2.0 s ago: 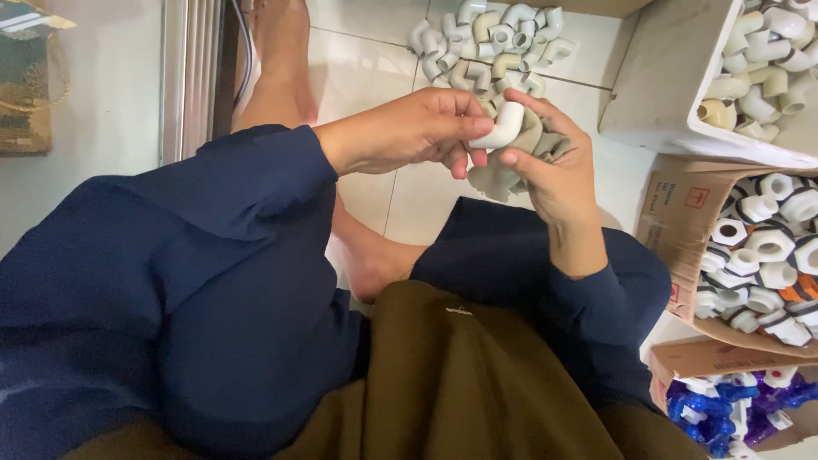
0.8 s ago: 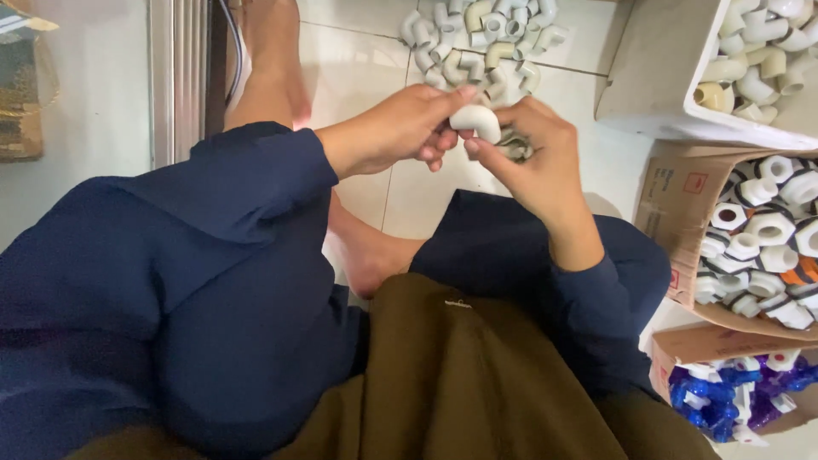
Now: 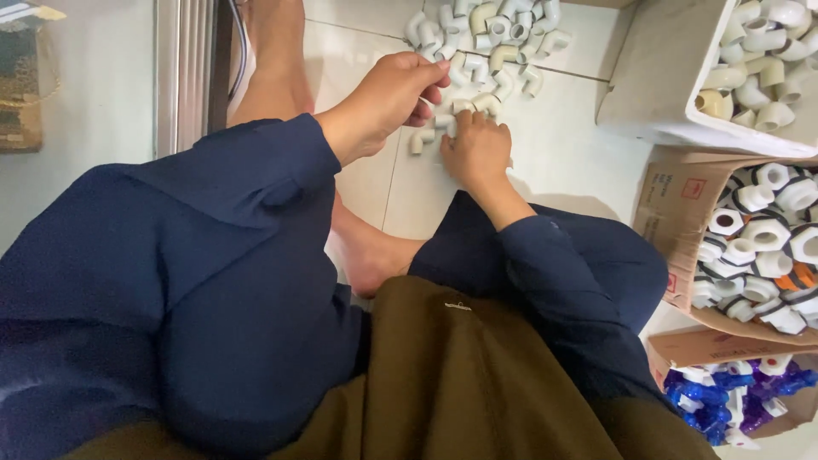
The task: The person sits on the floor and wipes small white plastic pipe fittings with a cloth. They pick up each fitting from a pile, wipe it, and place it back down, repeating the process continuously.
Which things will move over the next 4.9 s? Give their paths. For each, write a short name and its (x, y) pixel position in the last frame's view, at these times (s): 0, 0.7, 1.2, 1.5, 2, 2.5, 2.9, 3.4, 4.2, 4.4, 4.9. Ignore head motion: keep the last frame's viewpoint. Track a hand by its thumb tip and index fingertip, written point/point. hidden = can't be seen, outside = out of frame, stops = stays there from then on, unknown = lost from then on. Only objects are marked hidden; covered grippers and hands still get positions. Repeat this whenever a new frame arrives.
grey-beige wiping cloth: (525, 124) (528, 112) (492, 146) (511, 103) (539, 94) (511, 161) (529, 130) (551, 127) (517, 114) (531, 91) (532, 108)
white plastic elbow fitting: hidden (472, 105) (483, 119) (477, 95) (472, 72) (493, 114) (510, 100) (501, 102) (477, 114) (493, 115) (481, 105)
left hand: (444, 62)/(443, 87) (475, 122)/(458, 103) (488, 141)/(477, 122) (482, 85)/(470, 92) (465, 58)/(450, 87) (504, 118)/(499, 105) (509, 123)/(496, 110) (494, 103)/(497, 91) (481, 124)/(479, 77) (487, 138)/(493, 81) (481, 116)/(484, 97)
right hand: (448, 136)/(465, 126) (568, 80)/(564, 78) (513, 97)/(485, 103) (496, 112)/(501, 83) (532, 80)/(520, 81) (517, 124)/(490, 133) (493, 125)/(527, 131) (538, 126)/(556, 134) (495, 113)/(490, 88) (523, 102)/(506, 84) (505, 113)/(498, 97)

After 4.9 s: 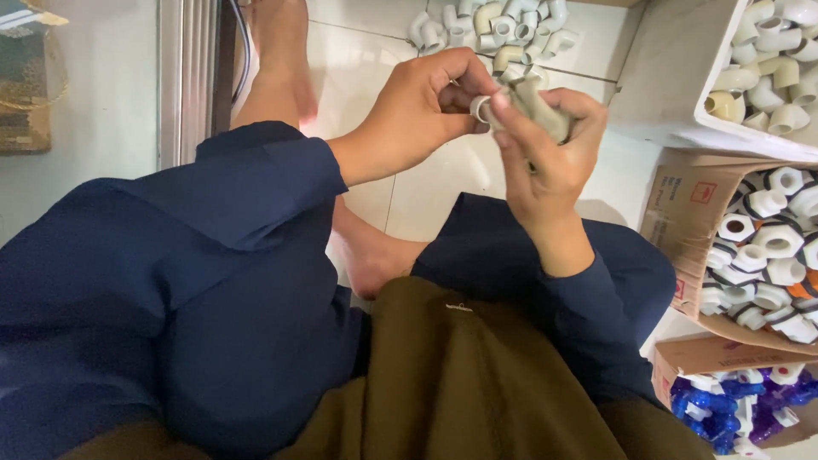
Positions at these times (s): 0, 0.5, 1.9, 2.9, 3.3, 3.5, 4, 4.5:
grey-beige wiping cloth: (537, 112) (585, 119) (518, 149) (492, 126) (492, 131) (508, 158) (519, 124) (497, 131)
white plastic elbow fitting: (484, 110) (618, 57) hidden hidden hidden hidden hidden hidden
off-white plastic elbow fitting: (476, 115) (476, 115) (468, 121) (472, 114) (475, 115) (481, 118) (488, 87) (489, 88)
left hand: (485, 121)/(488, 102) (484, 137)/(493, 80) (456, 117)/(457, 113) (479, 136)/(465, 124) (478, 139)/(455, 128) (469, 121)/(478, 114) (491, 109)/(480, 99) (487, 103)/(480, 106)
right hand: (509, 117)/(502, 102) (622, 74)/(576, 93) (465, 142)/(470, 129) (512, 105)/(493, 84) (514, 102)/(493, 87) (514, 102)/(482, 117) (502, 111)/(509, 112) (472, 133)/(479, 132)

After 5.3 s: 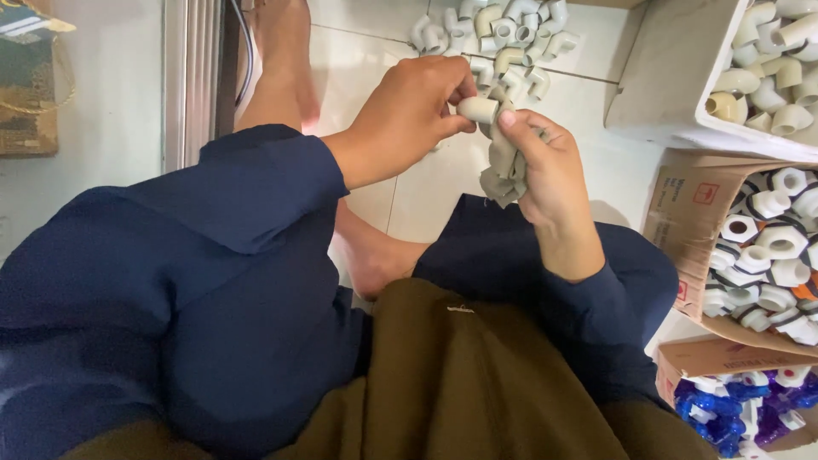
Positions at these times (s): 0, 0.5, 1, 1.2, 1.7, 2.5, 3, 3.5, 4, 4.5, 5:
grey-beige wiping cloth: (504, 160) (509, 113) (538, 138) (513, 168) (673, 46) (486, 150) (506, 110) (502, 151) (519, 130) stops
off-white plastic elbow fitting: (479, 110) (471, 120) (494, 115) (498, 129) hidden hidden hidden hidden hidden hidden hidden
cream plastic elbow fitting: (497, 106) (497, 106) (497, 106) (497, 106) (497, 106) (471, 123) (479, 121) (491, 118) (500, 101) (497, 96) (490, 100)
left hand: (468, 125)/(465, 105) (479, 143)/(464, 132) (489, 128)/(507, 107) (493, 139)/(506, 122) (471, 97)/(476, 63) (473, 134)/(467, 128) (470, 122)/(468, 138) (490, 127)/(490, 127) (492, 112)/(490, 130) (486, 96)/(491, 97) (488, 110)/(470, 103)
right hand: (505, 112)/(504, 141) (490, 122)/(488, 101) (564, 90)/(522, 89) (510, 118)/(496, 144) outside/(697, 3) (473, 141)/(479, 113) (504, 117)/(492, 90) (514, 104)/(490, 105) (493, 123)/(506, 125) (503, 120)/(532, 90) (478, 124)/(509, 125)

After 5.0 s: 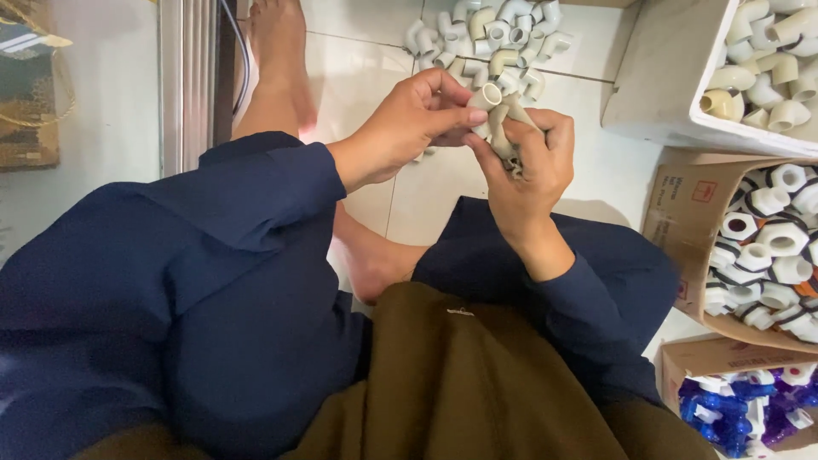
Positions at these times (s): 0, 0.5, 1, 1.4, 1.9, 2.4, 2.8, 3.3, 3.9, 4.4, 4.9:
grey-beige wiping cloth: (510, 133) (529, 140) (509, 135) (523, 118) (513, 174) (496, 123) (501, 126) (508, 130) (490, 159) (496, 177) (499, 161)
cream plastic elbow fitting: (483, 105) (487, 116) (465, 167) (478, 139) (489, 139) hidden hidden hidden hidden hidden hidden
cream plastic elbow fitting: (422, 152) (422, 152) (422, 152) (422, 152) (422, 152) (422, 152) (439, 136) (462, 115) (470, 132) (474, 141) (484, 121)
left hand: (482, 114)/(464, 107) (485, 122)/(492, 98) (482, 165)/(472, 133) (480, 159)/(481, 129) (484, 171)/(498, 115) (452, 87)/(453, 78) (445, 98)/(449, 90) (459, 133)/(450, 121) (473, 154)/(465, 140) (466, 155)/(475, 144) (487, 146)/(477, 124)
right hand: (473, 128)/(503, 129) (545, 125)/(543, 133) (485, 154)/(486, 142) (495, 134)/(495, 122) (496, 141)/(486, 145) (492, 118)/(486, 119) (443, 141)/(449, 126) (522, 109)/(523, 96) (499, 112)/(484, 109) (499, 121)/(485, 125) (498, 130)/(514, 126)

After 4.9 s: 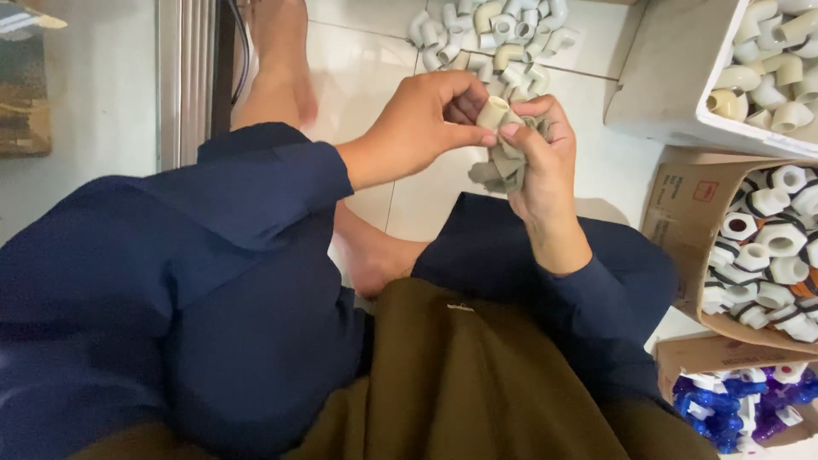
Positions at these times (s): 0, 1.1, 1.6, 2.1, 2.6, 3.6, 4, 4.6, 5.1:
grey-beige wiping cloth: (507, 156) (507, 152) (517, 135) (506, 141) (540, 138) (449, 116) (484, 158) (540, 132) (499, 157)
cream plastic elbow fitting: (493, 115) (488, 137) (475, 98) (487, 134) (507, 119) hidden hidden hidden hidden
bright white plastic elbow fitting: hidden hidden hidden hidden hidden hidden (480, 113) (501, 104) (511, 110)
left hand: (496, 141)/(487, 118) (475, 151)/(477, 149) (479, 114)/(454, 110) (488, 150)/(482, 138) (484, 145)/(484, 120) (449, 86)/(455, 80) (472, 102)/(487, 108) (494, 121)/(493, 108) (503, 123)/(498, 123)
right hand: (507, 125)/(523, 121) (507, 117)/(495, 110) (517, 125)/(513, 111) (522, 106)/(512, 105) (518, 118)/(523, 111) (447, 128)/(451, 104) (462, 161)/(469, 122) (576, 105)/(560, 83) (540, 106)/(506, 106)

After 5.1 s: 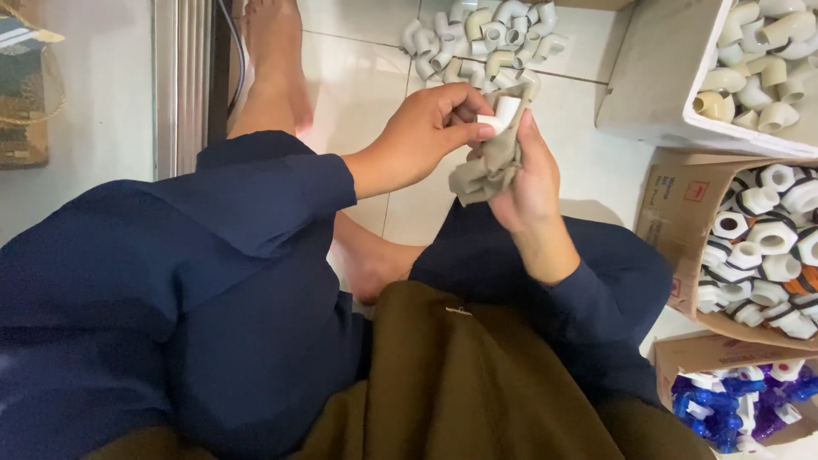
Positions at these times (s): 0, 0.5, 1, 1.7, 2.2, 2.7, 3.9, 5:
grey-beige wiping cloth: (491, 161) (507, 151) (520, 147) (498, 166) (489, 133) (512, 165) (493, 163) hidden
bright white plastic elbow fitting: (501, 115) (476, 128) (483, 134) (479, 117) (464, 143) (481, 129) hidden (532, 143)
left hand: (494, 128)/(489, 128) (482, 98)/(480, 132) (492, 119)/(472, 108) (488, 143)/(470, 115) (471, 164)/(471, 85) (484, 145)/(491, 128) (453, 106)/(455, 105) (459, 127)/(458, 134)
right hand: (529, 111)/(497, 111) (472, 147)/(486, 122) (486, 158)/(502, 141) (495, 132)/(490, 141) (484, 136)/(479, 121) (522, 111)/(493, 112) (492, 171)/(500, 147) (519, 162)/(533, 139)

